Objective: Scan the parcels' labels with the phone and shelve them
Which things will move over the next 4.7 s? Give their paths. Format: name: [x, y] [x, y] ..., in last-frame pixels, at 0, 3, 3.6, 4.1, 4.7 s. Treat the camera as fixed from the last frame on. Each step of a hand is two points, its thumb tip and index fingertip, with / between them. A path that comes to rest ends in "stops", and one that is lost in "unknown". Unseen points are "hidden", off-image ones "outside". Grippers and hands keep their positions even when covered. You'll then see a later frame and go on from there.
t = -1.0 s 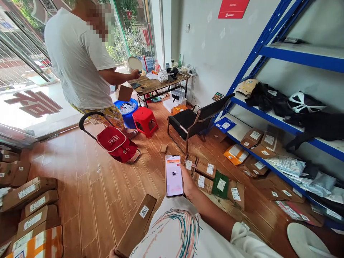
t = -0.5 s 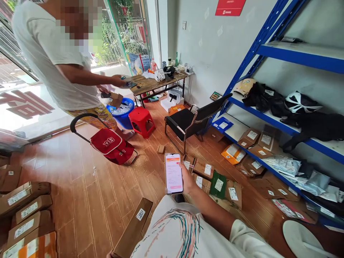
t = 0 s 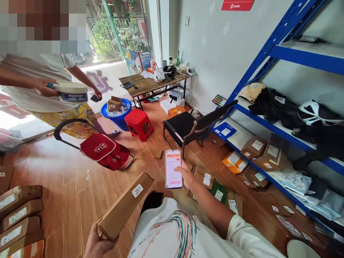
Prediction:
smartphone: [173, 169] [146, 71] [141, 86] [107, 109] outside
right hand: [174, 169]/[173, 161] [150, 68]/[147, 71] [143, 80]/[140, 85] [103, 106]/[102, 110] outside

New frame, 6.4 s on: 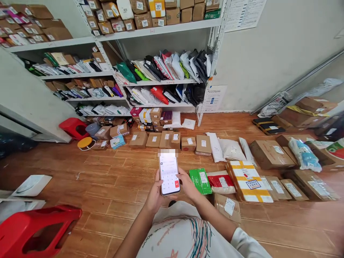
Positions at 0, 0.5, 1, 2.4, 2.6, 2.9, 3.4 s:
smartphone: [169, 173] [163, 163] [160, 160] [179, 100] [184, 98] [195, 96] [212, 90]
left hand: [164, 179]/[162, 167] [157, 173]/[157, 159] [153, 171]/[154, 157] [176, 98]/[178, 101] [181, 96]/[183, 99] [191, 94]/[194, 97] [210, 91]/[212, 90]
right hand: [176, 176]/[170, 169] [168, 168]/[163, 160] [163, 159]/[160, 158] [184, 96]/[180, 99] [185, 96]/[185, 98] [196, 94]/[196, 96] [216, 90]/[210, 92]

